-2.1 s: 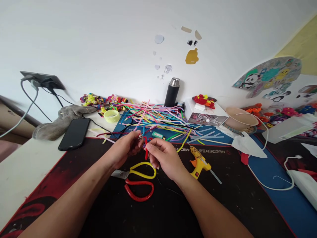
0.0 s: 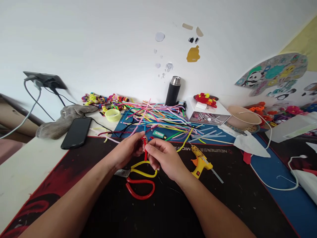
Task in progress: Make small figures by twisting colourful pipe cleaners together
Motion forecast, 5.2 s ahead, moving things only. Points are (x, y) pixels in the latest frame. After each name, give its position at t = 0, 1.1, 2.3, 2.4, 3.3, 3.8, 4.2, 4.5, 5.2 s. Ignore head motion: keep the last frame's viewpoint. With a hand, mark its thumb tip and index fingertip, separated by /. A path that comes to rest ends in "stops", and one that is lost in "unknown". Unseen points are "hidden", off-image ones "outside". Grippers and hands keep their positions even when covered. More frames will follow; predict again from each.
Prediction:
red pipe cleaner: (146, 149) (152, 144) (172, 129) (171, 130) (151, 146) (149, 148) stops
pink lighter: (143, 141) hidden (142, 154) stops
left hand: (147, 132)/(143, 146) (150, 143)/(145, 150) (138, 128)/(138, 126) (139, 128)/(138, 126) (147, 138)/(149, 133) (147, 138)/(148, 138) (146, 138)/(147, 138) (147, 137)/(147, 140) (147, 139)/(149, 140)
right hand: (145, 144)/(146, 152) (152, 138)/(153, 146) (173, 123)/(175, 133) (172, 124)/(173, 134) (149, 141)/(152, 148) (147, 143)/(151, 150) (146, 143)/(150, 149) (146, 143)/(149, 149) (149, 139)/(150, 146)

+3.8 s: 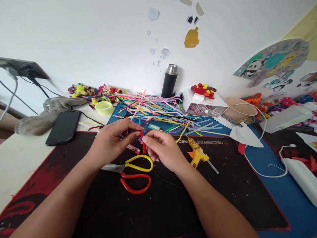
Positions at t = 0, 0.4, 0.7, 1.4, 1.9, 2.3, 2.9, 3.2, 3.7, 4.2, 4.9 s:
red pipe cleaner: (144, 142) (143, 142) (142, 142) (143, 143) (144, 143) (143, 144) (150, 130) (154, 130) stops
left hand: (141, 132)/(142, 131) (140, 131)/(141, 132) (141, 131)/(141, 134) (141, 133)/(144, 134) (142, 129)/(142, 131) (145, 135)/(146, 133) (143, 129)/(139, 133) (146, 133)/(142, 137) (145, 132)/(141, 137) (146, 130)/(140, 137) (146, 131)/(141, 139)
right hand: (141, 137)/(145, 144) (140, 137)/(144, 143) (140, 137)/(143, 143) (143, 133)/(145, 140) (145, 134)/(147, 140) (143, 136)/(146, 143) (146, 132)/(147, 135) (147, 130)/(148, 134) (148, 129)/(150, 134) (146, 131)/(148, 135) (144, 133)/(147, 136)

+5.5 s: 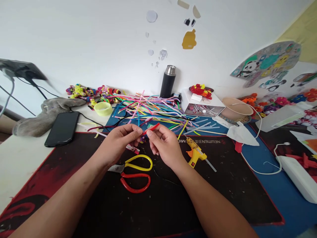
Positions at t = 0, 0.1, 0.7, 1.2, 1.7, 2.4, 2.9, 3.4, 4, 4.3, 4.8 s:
red pipe cleaner: (152, 128) (153, 129) (152, 129) (152, 126) (154, 131) (153, 142) (155, 148) (162, 142) stops
left hand: (145, 129)/(139, 138) (144, 129)/(141, 137) (145, 130)/(140, 137) (146, 130)/(142, 136) (152, 141)/(148, 144) (150, 147)/(146, 149) (152, 148)/(147, 151) (151, 142)/(148, 146) stops
right hand: (146, 130)/(148, 135) (146, 130)/(148, 135) (147, 130)/(148, 135) (149, 128)/(152, 134) (151, 134)/(153, 139) (155, 136)/(157, 141) (158, 145)/(161, 149) (165, 140)/(167, 146) stops

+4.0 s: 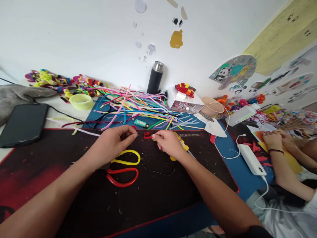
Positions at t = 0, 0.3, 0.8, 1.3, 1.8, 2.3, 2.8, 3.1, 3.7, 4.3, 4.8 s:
red pipe cleaner: (149, 138) (149, 137) (149, 137) (136, 133) (133, 130) (133, 128) (126, 124) (128, 125) (131, 124) (131, 124) (132, 126)
left hand: (139, 134)/(136, 139) (139, 135)/(136, 139) (139, 135)/(136, 140) (133, 132)/(135, 130) (129, 129)/(129, 129) (134, 131)/(131, 129) (121, 120)/(124, 122) (123, 121)/(125, 124) (133, 126)/(132, 126) (132, 123)/(127, 125) (132, 124)/(127, 127)
right hand: (153, 136)/(153, 141) (154, 135)/(153, 140) (154, 135)/(153, 140) (142, 131)/(142, 137) (138, 127)/(139, 133) (139, 125)/(139, 130) (131, 123)/(132, 129) (132, 123)/(133, 130) (136, 125)/(136, 131) (139, 126)/(137, 132) (137, 129)/(137, 134)

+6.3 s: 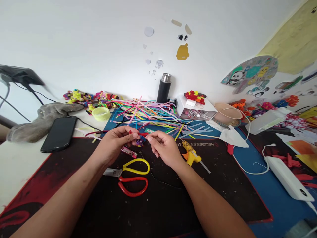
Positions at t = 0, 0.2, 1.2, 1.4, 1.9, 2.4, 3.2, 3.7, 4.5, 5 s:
red pipe cleaner: (140, 134) (144, 136) (143, 133) (143, 136) (141, 135) (130, 125) (125, 121) (123, 118) (129, 125) (129, 127)
scissors with red and yellow handles: (125, 175) (125, 175) (125, 175) (125, 175) (125, 175) (122, 175) (121, 186) (150, 157) (145, 155) (144, 156)
left hand: (141, 134)/(137, 135) (143, 136)/(139, 138) (140, 132)/(135, 133) (142, 134)/(138, 136) (141, 136)/(138, 141) (131, 128)/(130, 128) (120, 121)/(125, 121) (117, 120)/(119, 118) (128, 124)/(124, 129) (133, 130)/(128, 132)
right hand: (147, 137)/(147, 139) (147, 136)/(147, 138) (152, 131)/(151, 136) (148, 135)/(148, 138) (145, 139)/(145, 141) (127, 187)/(128, 171) (115, 206)/(122, 184) (161, 160)/(146, 158) (146, 162)/(138, 149) (138, 161)/(137, 147)

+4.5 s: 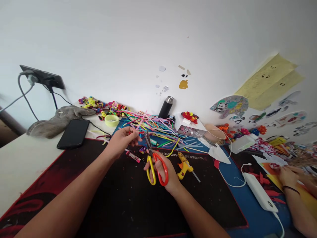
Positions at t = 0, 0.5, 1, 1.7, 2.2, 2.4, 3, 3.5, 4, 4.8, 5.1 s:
red pipe cleaner: (142, 132) (142, 134) (143, 137) (144, 138) (141, 141) (141, 140) (140, 137) (145, 141) (148, 144) (148, 144) (147, 140)
scissors with red and yellow handles: (153, 157) (151, 158) (151, 158) (150, 157) (149, 158) (145, 163) (131, 176) stops
left hand: (143, 131)/(137, 135) (146, 136)/(139, 138) (146, 138)/(141, 140) (146, 139)/(141, 141) (143, 142)/(140, 144) (141, 142)/(136, 144) (145, 136)/(139, 139) (148, 139)/(142, 142) (152, 145)/(146, 144) (151, 148)/(147, 148) (153, 141)/(144, 142)
right hand: (157, 160)/(145, 153) (149, 160)/(144, 152) (149, 156)/(145, 152) (146, 156)/(144, 152) (145, 155)/(142, 156) (141, 160)/(137, 161) (133, 183)/(127, 175) (151, 141)/(149, 144) (152, 144)/(151, 147) (151, 152)/(150, 154) (153, 147)/(151, 148)

